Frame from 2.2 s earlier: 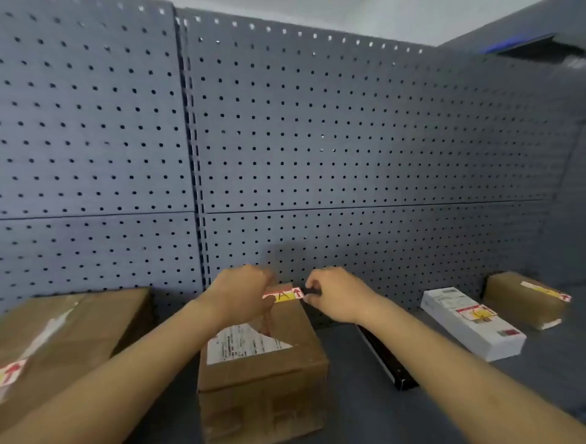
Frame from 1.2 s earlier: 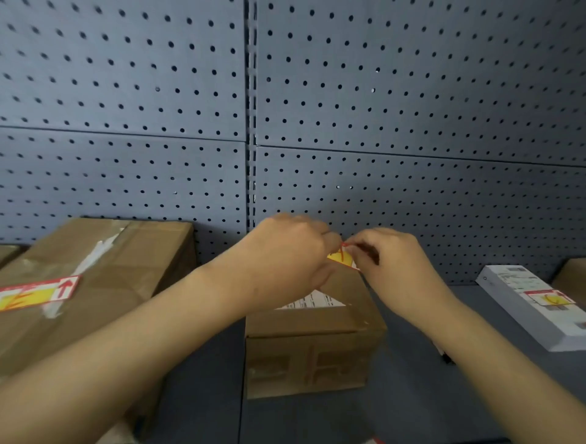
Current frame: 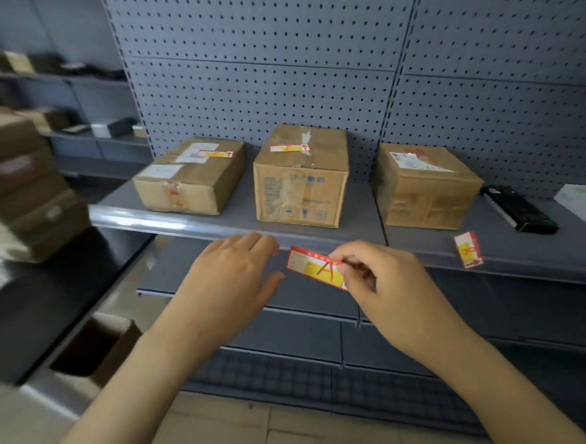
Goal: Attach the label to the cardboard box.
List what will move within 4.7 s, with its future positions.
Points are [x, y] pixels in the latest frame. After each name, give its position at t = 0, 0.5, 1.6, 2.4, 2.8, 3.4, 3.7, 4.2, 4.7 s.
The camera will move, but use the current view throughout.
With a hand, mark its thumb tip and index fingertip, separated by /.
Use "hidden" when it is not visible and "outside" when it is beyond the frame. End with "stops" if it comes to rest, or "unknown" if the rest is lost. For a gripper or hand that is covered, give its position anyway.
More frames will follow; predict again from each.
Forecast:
red and yellow label marked A: [319, 268] [135, 275] [169, 225] [177, 214] [175, 218] [170, 217] stops
left hand: [281, 276]/[275, 255] [95, 282]/[103, 258] [148, 233]/[162, 220] [156, 227]/[168, 223] [157, 232]/[171, 222] [178, 217]/[186, 211] [239, 235]/[251, 222] [359, 272]/[372, 257] [440, 254]/[444, 242]
right hand: [342, 266]/[329, 263] [135, 267]/[126, 265] [173, 217]/[169, 221] [180, 212]/[176, 211] [174, 216]/[173, 213] [203, 222]/[203, 213] [250, 244]/[261, 232] [402, 312]/[411, 298] [495, 303]/[501, 292]

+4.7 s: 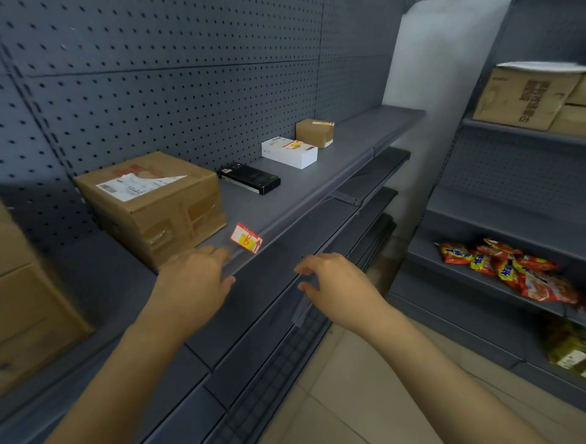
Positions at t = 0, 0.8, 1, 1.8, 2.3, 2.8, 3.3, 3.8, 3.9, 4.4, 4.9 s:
red and yellow label marked B: [246, 238] [247, 238] [247, 239] [208, 234] [147, 287] [15, 392] [11, 392] outside outside outside outside
left hand: [235, 272]/[229, 256] [239, 225]/[234, 210] [238, 228]/[229, 217] [187, 259]/[178, 247] [98, 322]/[86, 311] outside outside outside outside outside outside
right hand: [299, 280]/[295, 265] [254, 231]/[249, 224] [254, 230]/[250, 230] [218, 229]/[216, 228] [160, 277]/[157, 279] [47, 374]/[30, 381] [41, 374]/[27, 377] [18, 379]/[1, 383] [18, 381]/[2, 383] [11, 388]/outside [8, 390]/outside

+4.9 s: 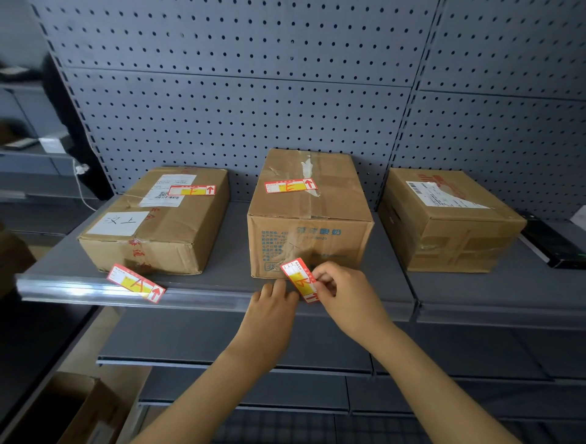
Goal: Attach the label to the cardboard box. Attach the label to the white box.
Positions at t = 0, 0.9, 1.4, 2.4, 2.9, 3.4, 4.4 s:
red and yellow label marked B: [300, 280] [295, 293] hidden hidden hidden hidden hidden
left hand: [281, 314]/[294, 293] [280, 315]/[290, 303] [343, 297]/[344, 279] outside outside outside outside
right hand: [315, 283]/[311, 279] [315, 288]/[304, 276] [372, 306]/[369, 292] outside outside outside outside

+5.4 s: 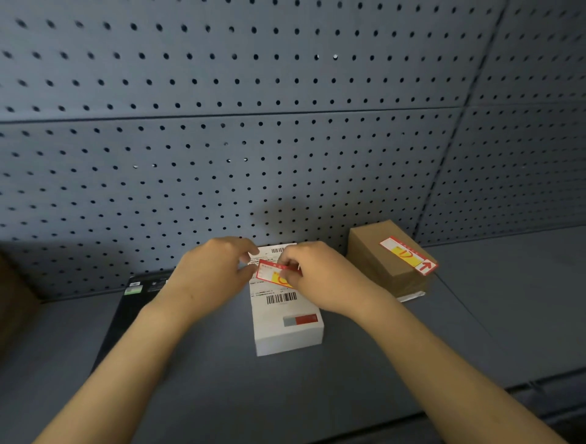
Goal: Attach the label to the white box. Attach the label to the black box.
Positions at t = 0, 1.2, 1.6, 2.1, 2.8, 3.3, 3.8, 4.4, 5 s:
red and yellow label marked C: [277, 275] outside outside outside outside outside outside hidden hidden
left hand: [255, 262]/[259, 252] outside outside outside outside outside outside outside outside/[219, 434]
right hand: [278, 268]/[274, 263] outside outside outside outside outside outside outside outside

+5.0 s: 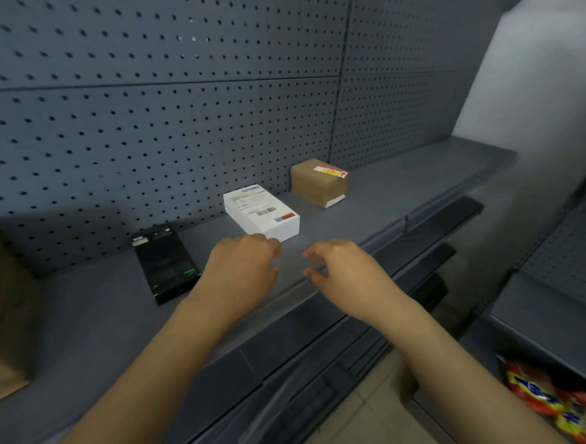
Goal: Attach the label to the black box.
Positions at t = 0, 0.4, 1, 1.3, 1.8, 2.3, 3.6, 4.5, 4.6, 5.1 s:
red and yellow label marked D: [331, 171] [331, 171] [326, 171] [320, 172] [321, 162] [310, 160] [192, 301] [205, 317] [205, 319] [204, 324]
left hand: [278, 261]/[281, 245] [299, 206]/[298, 198] [309, 166]/[307, 163] [311, 158]/[310, 156] [312, 153]/[312, 150] [302, 158]/[300, 156] [157, 302]/[163, 283] [194, 339]/[201, 330] [191, 345]/[201, 334] [186, 359]/[199, 341]
right hand: [304, 267]/[302, 251] [321, 211]/[317, 203] [328, 169]/[325, 168] [323, 165]/[326, 161] [328, 155]/[322, 150] [311, 156]/[315, 154] [178, 295]/[174, 277] [204, 315]/[198, 302] [206, 315]/[200, 303] [206, 320]/[201, 306]

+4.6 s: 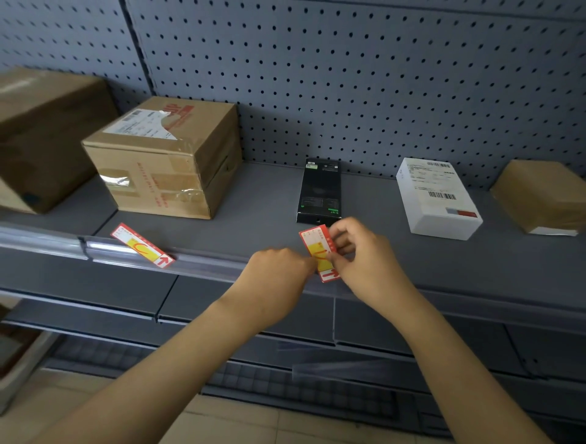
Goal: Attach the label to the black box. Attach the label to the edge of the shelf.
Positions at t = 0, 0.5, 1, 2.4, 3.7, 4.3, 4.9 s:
red and yellow label marked D: [321, 254] [319, 256] [313, 261] [261, 294] hidden hidden hidden
left hand: [300, 266]/[312, 264] [291, 273]/[308, 269] [295, 272]/[309, 265] [27, 266]/[38, 245] outside outside outside
right hand: [324, 252]/[325, 237] [322, 255]/[325, 240] [318, 260]/[319, 248] [68, 275]/[71, 257] outside outside outside

